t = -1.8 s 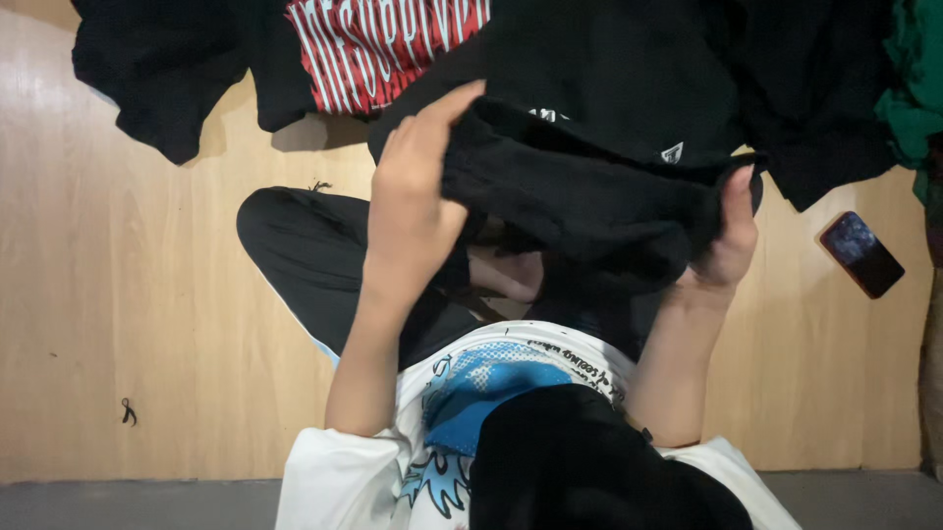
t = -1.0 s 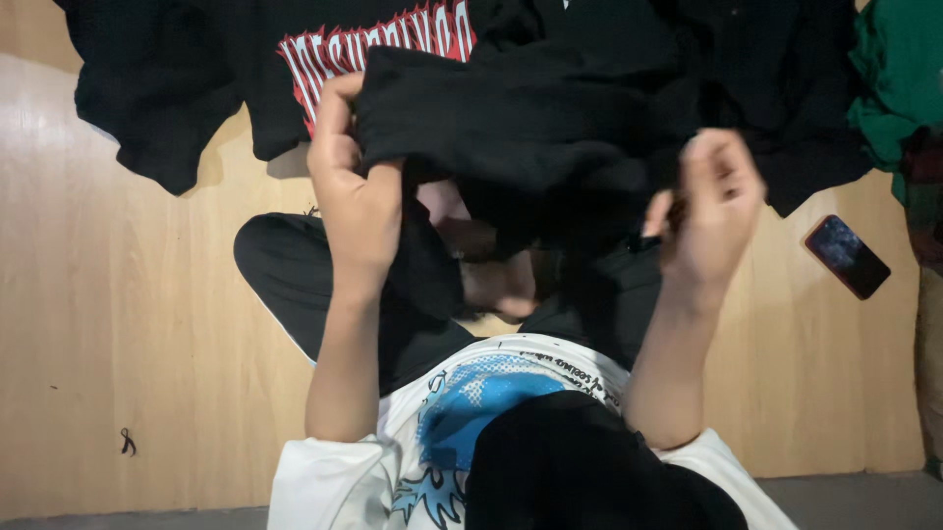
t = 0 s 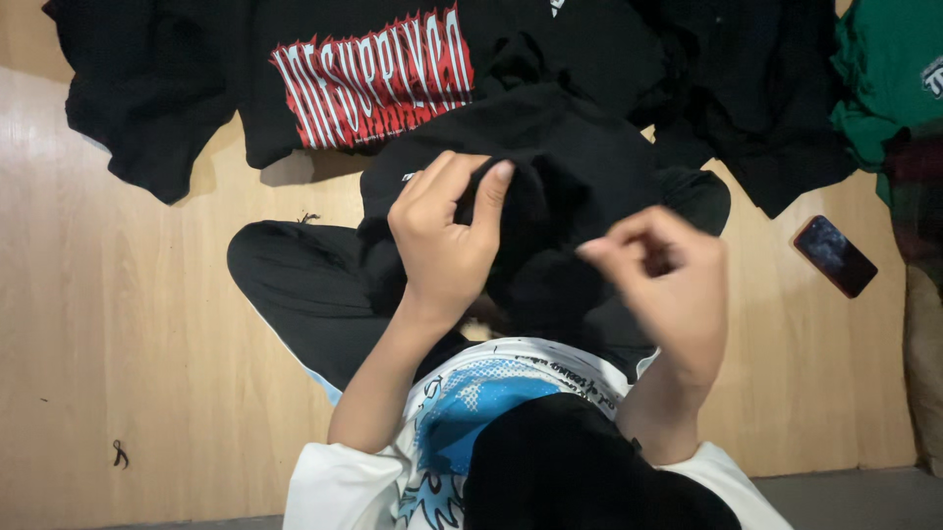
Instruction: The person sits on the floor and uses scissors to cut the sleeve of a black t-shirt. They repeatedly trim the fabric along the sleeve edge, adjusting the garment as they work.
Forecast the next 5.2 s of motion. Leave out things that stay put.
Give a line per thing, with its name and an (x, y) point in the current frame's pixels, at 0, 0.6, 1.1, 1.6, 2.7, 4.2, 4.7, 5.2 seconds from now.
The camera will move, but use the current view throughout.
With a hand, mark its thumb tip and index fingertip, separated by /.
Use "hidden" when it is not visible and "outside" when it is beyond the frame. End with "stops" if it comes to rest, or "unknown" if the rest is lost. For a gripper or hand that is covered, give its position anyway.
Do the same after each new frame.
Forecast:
black t-shirt with small white lettering: (538, 191) (523, 192) (568, 204) (551, 159) (526, 139) (519, 149) (522, 178) (491, 200)
left hand: (508, 169)/(510, 185) (490, 139)/(491, 145) (442, 137)/(419, 163) (377, 180)/(375, 150) (431, 245)/(418, 162) (451, 147)/(508, 114) (476, 134)/(453, 187) (438, 160)/(428, 184)
right hand: (580, 250)/(604, 253) (547, 244)/(554, 237) (694, 169)/(653, 158) (696, 184)/(721, 167) (693, 147)/(713, 114) (593, 193)/(621, 222) (626, 219)/(629, 211) (561, 169)/(577, 150)

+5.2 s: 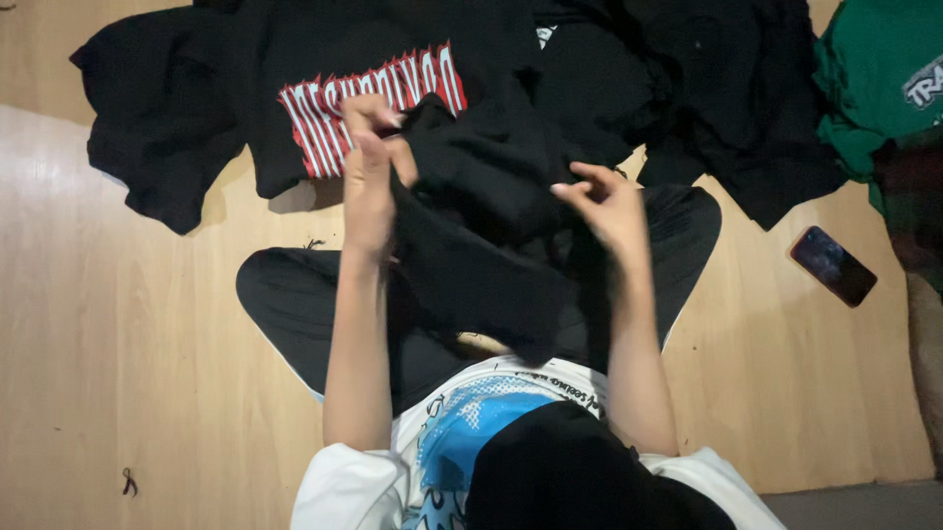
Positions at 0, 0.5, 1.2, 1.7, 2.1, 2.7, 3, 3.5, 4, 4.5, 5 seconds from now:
black t-shirt with small white lettering: (486, 221) (498, 200) (519, 183) (515, 177) (538, 185) (472, 229) (471, 216) (467, 192) (531, 226) (524, 227) (531, 196)
left hand: (431, 185)/(424, 208) (487, 220)/(473, 156) (451, 163)/(471, 155) (476, 176)/(460, 177) (517, 232)/(534, 180) (585, 354)/(573, 331) (570, 316)/(569, 274) (552, 261)/(562, 264) (478, 298)/(410, 195) (547, 341)/(533, 346) (561, 274)/(550, 242)
right hand: (554, 190)/(569, 171) (567, 183)/(559, 188) (649, 185)/(654, 164) (640, 150)/(607, 189) (651, 165)/(660, 177) (577, 210)/(521, 145) (587, 265)/(546, 236) (567, 275)/(592, 272) (678, 175)/(690, 165) (682, 161)/(669, 169) (692, 130)/(672, 128)

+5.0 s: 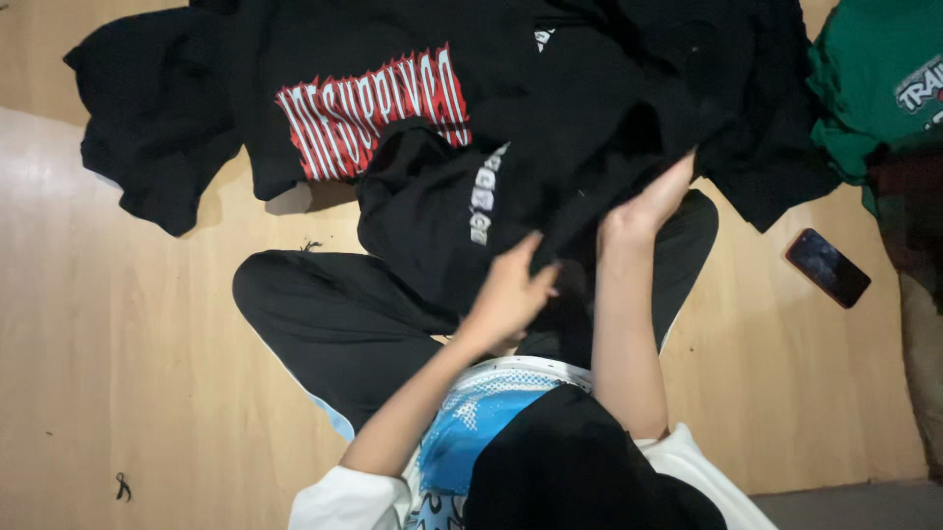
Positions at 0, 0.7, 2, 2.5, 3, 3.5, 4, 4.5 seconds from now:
black t-shirt with small white lettering: (530, 199) (514, 189) (541, 229) (556, 298) (599, 233) (549, 158) (511, 167) (484, 218)
left hand: (561, 276)/(549, 244) (342, 186)/(363, 150) (370, 194)/(384, 176) (531, 287)/(577, 260) (513, 194)/(429, 134) (336, 158)/(321, 98) (338, 30)/(340, 25) (356, 78)/(359, 78)
right hand: (690, 133)/(670, 132) (761, 151)/(753, 146) (713, 179)/(716, 161) (581, 264)/(580, 253) (577, 230)/(570, 171) (532, 277)/(525, 247) (535, 321)/(522, 297) (587, 301)/(557, 251)

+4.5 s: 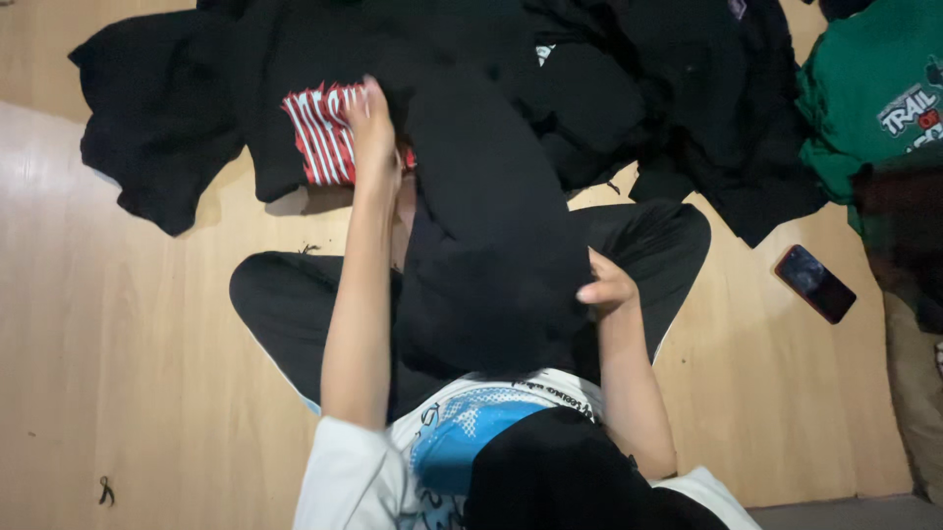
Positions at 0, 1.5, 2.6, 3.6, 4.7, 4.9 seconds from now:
black t-shirt with small white lettering: (486, 221) (485, 134) (481, 132) (488, 113) (487, 137) (487, 131)
left hand: (368, 79)/(369, 80) (478, 160)/(480, 112) (503, 86)/(515, 46) (495, 65)/(502, 27) (490, 71)/(501, 35) (479, 77)/(500, 42)
right hand: (584, 307)/(556, 257) (501, 188)/(521, 162) (537, 218)/(538, 183) (571, 212)/(588, 228) (435, 272)/(422, 270) (445, 156)/(451, 142)

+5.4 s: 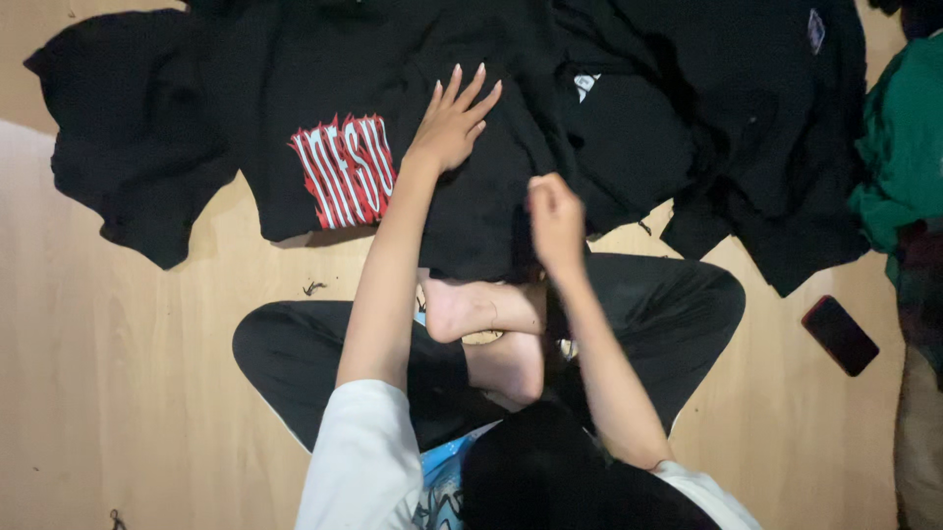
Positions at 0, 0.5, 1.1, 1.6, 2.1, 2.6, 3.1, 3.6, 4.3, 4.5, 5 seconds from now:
black t-shirt with small white lettering: (486, 162) (499, 168) (493, 173) (500, 162) (510, 141) (510, 125) (510, 125) (510, 125) hidden hidden hidden
black t-shirt with pink badge print: (766, 118) (766, 118) (766, 118) (766, 118) (766, 118) (766, 118) (744, 104) (613, 152) (560, 210) (536, 255) (555, 153)
left hand: (489, 129)/(512, 86) (508, 253)/(490, 158) (486, 270)/(505, 188) (483, 260)/(511, 186) (487, 258)/(502, 184) (490, 255)/(507, 178) (493, 253)/(504, 176) (507, 277)/(503, 199) (447, 328)/(546, 330) (442, 462)/(432, 420) (434, 248)/(410, 196)
right hand: (535, 195)/(532, 213) (537, 245)/(544, 224) (536, 271)/(547, 271) (513, 257)/(519, 263) (623, 130)/(631, 116) (674, 121)/(691, 90) (716, 81)/(729, 65) (485, 265)/(494, 259) (603, 332)/(611, 313) (634, 348)/(643, 354) (860, 235)/(917, 186)

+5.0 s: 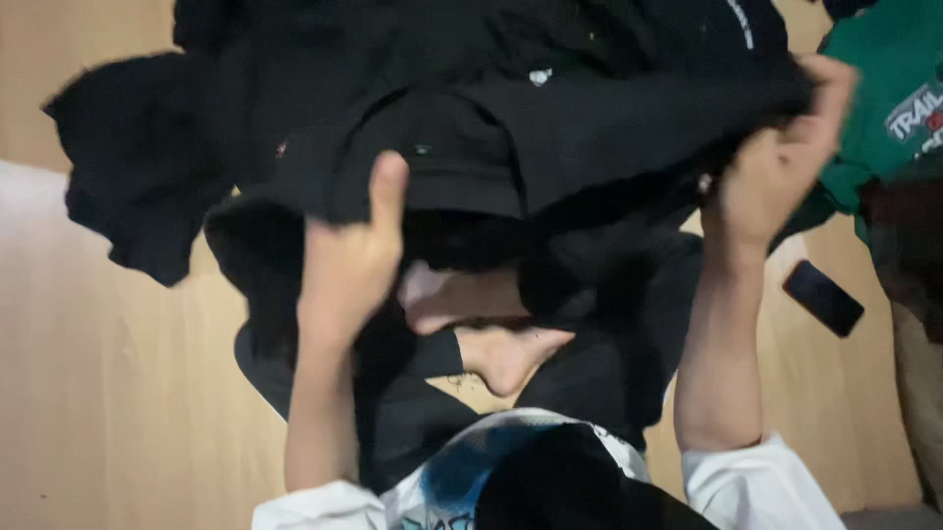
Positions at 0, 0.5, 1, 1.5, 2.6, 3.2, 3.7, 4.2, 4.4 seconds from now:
black t-shirt with pink badge print: (516, 132) (480, 156) (477, 162) (476, 167) (475, 171) stops
small black scissors: hidden hidden (521, 198) (505, 246) (544, 245) (539, 238) (544, 241) stops
left hand: (390, 173)/(372, 144) (477, 265)/(472, 259) (503, 293)/(499, 315) (494, 295)/(491, 316) (473, 280)/(443, 271) (464, 262)/(464, 248) (499, 285)/(490, 250) (509, 280)/(502, 272) (506, 278)/(497, 273)
right hand: (768, 145)/(795, 86) (634, 259)/(622, 224) (504, 210)/(513, 173) (504, 268)/(509, 246) (518, 257)/(515, 269) (511, 243)/(510, 252) stops

